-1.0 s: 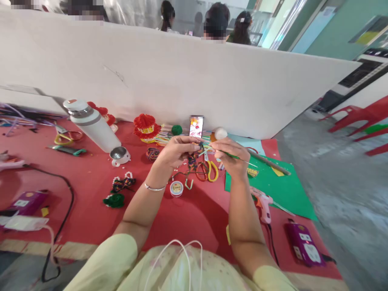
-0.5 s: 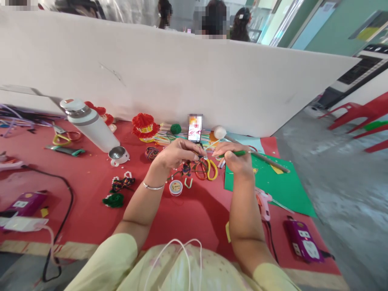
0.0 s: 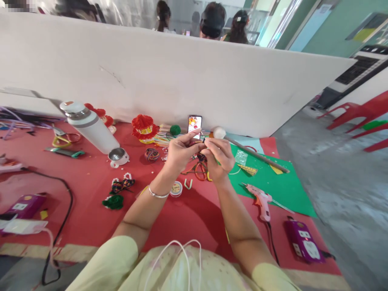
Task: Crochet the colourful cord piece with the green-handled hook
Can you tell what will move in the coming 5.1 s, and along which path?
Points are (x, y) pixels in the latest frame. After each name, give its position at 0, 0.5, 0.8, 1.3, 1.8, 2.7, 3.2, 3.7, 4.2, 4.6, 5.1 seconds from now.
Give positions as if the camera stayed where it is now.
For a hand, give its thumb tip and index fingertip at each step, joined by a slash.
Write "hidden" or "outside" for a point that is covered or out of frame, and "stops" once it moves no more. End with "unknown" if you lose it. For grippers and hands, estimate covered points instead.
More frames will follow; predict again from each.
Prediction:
green-handled crochet hook: (232, 152) (231, 151) (227, 152) hidden hidden (222, 144) (218, 144) (217, 149) (218, 155) (218, 161) hidden
colourful cord piece: (201, 150) (201, 155) (198, 152) (196, 145) (196, 144) (196, 153) (194, 151) (194, 151) (193, 158) (197, 159) (198, 157)
left hand: (206, 144)/(203, 131) (202, 153)/(206, 147) (198, 148)/(200, 142) (197, 145)/(199, 139) (194, 143)/(197, 136) (194, 155)/(199, 152) (189, 148)/(194, 146) (194, 147)/(194, 140) (199, 155)/(201, 142) (197, 151)/(196, 141) (201, 150)/(197, 138)
right hand: (204, 151)/(205, 143) (219, 147)/(215, 151) (213, 147)/(209, 149) (198, 157)/(196, 150) (197, 157)/(192, 151) (207, 140)/(205, 149) (201, 137)/(201, 148) (208, 145)/(204, 143) (197, 161)/(195, 152) (199, 160)/(197, 151) (200, 160)/(199, 151)

